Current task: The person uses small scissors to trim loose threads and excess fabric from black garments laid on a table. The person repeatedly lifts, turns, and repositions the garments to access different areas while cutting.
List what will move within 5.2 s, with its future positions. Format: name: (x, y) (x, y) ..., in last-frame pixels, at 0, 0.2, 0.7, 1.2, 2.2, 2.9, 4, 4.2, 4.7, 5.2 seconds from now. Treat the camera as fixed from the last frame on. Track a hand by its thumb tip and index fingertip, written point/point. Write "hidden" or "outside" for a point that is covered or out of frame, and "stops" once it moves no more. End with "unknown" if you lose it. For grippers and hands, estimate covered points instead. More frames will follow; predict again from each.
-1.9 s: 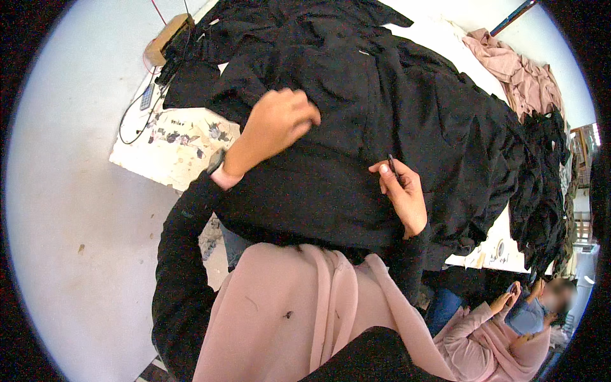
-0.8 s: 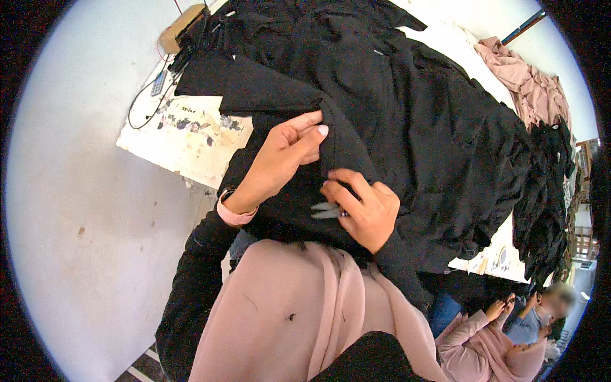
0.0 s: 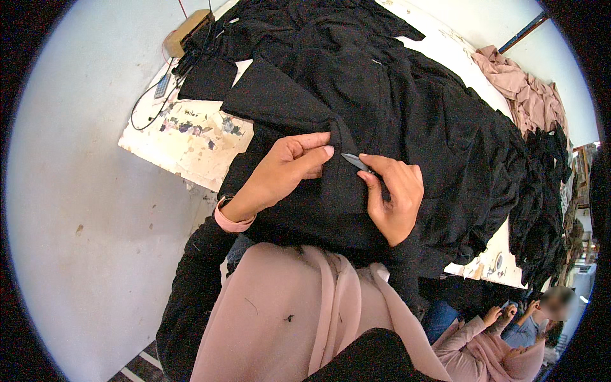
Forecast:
small black thread snips: (361, 164) (382, 173) (380, 195) (398, 154) (383, 169) (373, 149) (403, 182) (401, 181) (403, 182) (396, 171)
left hand: (329, 150)/(342, 144) (327, 140)/(339, 134) (349, 177)/(335, 128) (348, 178)/(363, 166) (341, 172)/(361, 136) (331, 205)/(353, 187) (328, 201)/(349, 168) (327, 200)/(342, 170) (329, 201)/(345, 173) (327, 202)/(348, 172)
right hand: (364, 172)/(365, 159) (366, 183)/(383, 160) (357, 187)/(356, 174) (376, 139)/(375, 145) (359, 169)/(369, 169) (356, 140)/(359, 150) (391, 178)/(401, 177) (390, 175)/(397, 175) (389, 172)/(394, 175) (388, 175)/(403, 169)

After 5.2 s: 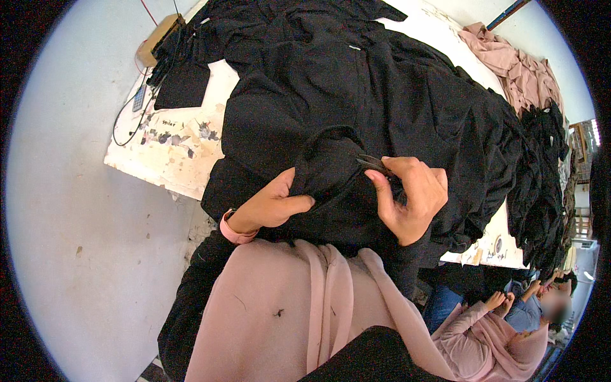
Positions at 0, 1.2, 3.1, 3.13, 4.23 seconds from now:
small black thread snips: (378, 167) hidden (369, 173) (371, 174) (377, 197)
black buttoned garment: (350, 152) (354, 152) (342, 162) (342, 162) (348, 153)
left hand: (310, 202)/(330, 169) (233, 150)/(216, 115) (317, 185)/(323, 160) (317, 183)/(324, 163) (318, 155)/(312, 142)
right hand: (369, 171)/(386, 165) (475, 147)/(488, 148) (338, 177)/(342, 170) (339, 178)/(343, 170) (335, 191)/(363, 182)

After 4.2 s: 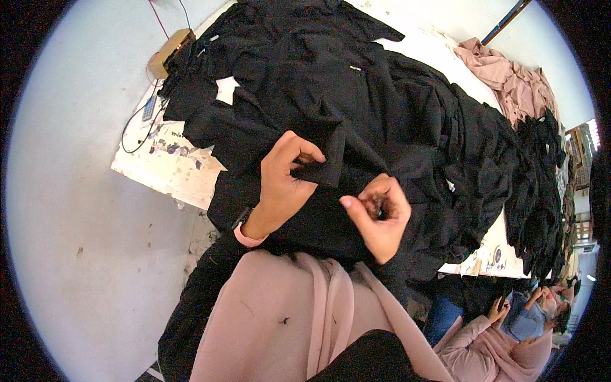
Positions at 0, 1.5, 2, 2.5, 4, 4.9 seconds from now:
small black thread snips: (376, 207) (358, 206) (404, 171) (403, 183) (370, 197) (361, 201)
left hand: (321, 169)/(315, 156) (343, 173)/(322, 161) (327, 195)/(346, 168) (317, 221)/(335, 163) (318, 214)/(315, 144) (328, 214)/(321, 145)
right hand: (336, 202)/(363, 193) (346, 198)/(351, 184) (386, 161)/(381, 164) (382, 172)/(394, 160) (358, 198)/(371, 191) (348, 204)/(361, 195)

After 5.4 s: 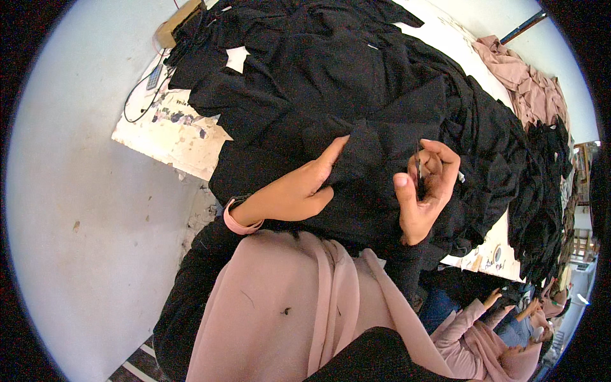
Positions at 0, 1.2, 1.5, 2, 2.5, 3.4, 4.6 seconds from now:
small black thread snips: (419, 172) hidden hidden (384, 187) (375, 186) (360, 176) (352, 193)
black buttoned garment: (355, 153) (350, 164) (341, 167) (342, 167) (342, 166) (340, 165) (339, 171)
left hand: (327, 186)/(343, 128) (284, 189)/(284, 147) (280, 198)/(281, 162) (329, 177)/(333, 161) (317, 178)/(324, 181) (314, 194)/(319, 193) (312, 207)/(324, 199)
right hand: (391, 169)/(415, 149) (423, 216)/(422, 196) (425, 215)/(421, 202) (368, 178)/(370, 177) (359, 182)/(368, 175) (350, 176)/(359, 165) (344, 193)/(354, 187)

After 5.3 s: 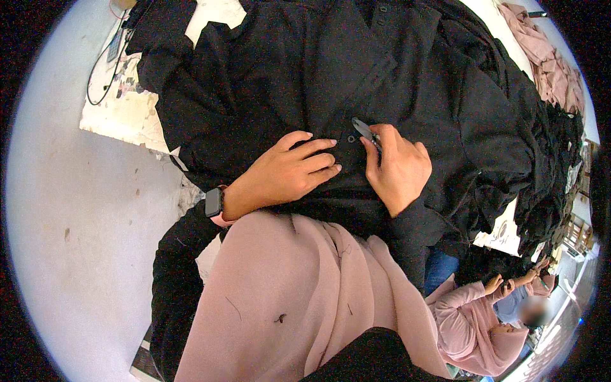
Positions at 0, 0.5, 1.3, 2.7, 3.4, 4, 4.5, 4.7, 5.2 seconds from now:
small black thread snips: (368, 135) (382, 127) (369, 127) (386, 72) (422, 60) (429, 39) (435, 37) (433, 37) (441, 44)
black buttoned garment: (351, 135) (354, 130) (356, 116) (354, 115) (360, 100) (372, 97) (375, 100) stops
left hand: (319, 179)/(335, 172) (331, 140)/(338, 114) (359, 61)/(352, 68) (365, 67)/(359, 70) (385, 35)/(380, 14) (394, 42)/(396, 12) (392, 54)/(399, 12) (390, 56)/(402, 13) (381, 58)/(395, 19)
right hand: (367, 141)/(377, 136) (372, 131)/(384, 124) (368, 129)/(374, 123) (386, 77)/(393, 69) (409, 54)/(422, 51) (421, 38)/(433, 33) (427, 39)/(440, 34) (426, 40)/(439, 35) (433, 42)/(442, 39)

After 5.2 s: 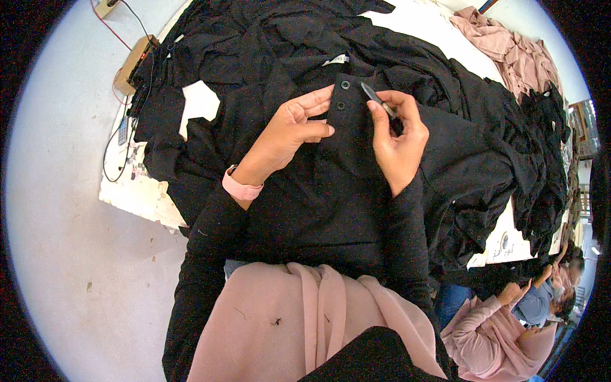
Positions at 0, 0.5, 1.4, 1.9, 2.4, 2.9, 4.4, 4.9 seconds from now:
small black thread snips: (379, 101) (384, 115) (441, 135) (384, 139) (382, 169) (376, 187) (380, 199) (382, 220)
black buttoned garment: (334, 172) (336, 172) (331, 181) (329, 209) (339, 221) (342, 215) (340, 208) (330, 213)
left hand: (331, 133)/(340, 89) (337, 140)/(346, 111) (283, 78)/(277, 60) (326, 148)/(336, 101) (334, 190)/(329, 175) (328, 175)/(340, 169) (312, 158)/(308, 121) (311, 188)/(280, 108)
right hand: (371, 103)/(379, 96) (365, 111)/(373, 101) (418, 124)/(429, 113) (352, 145)/(353, 130) (346, 173)/(366, 154) (362, 192)/(366, 168) (356, 181)/(363, 167) (339, 206)/(356, 184)

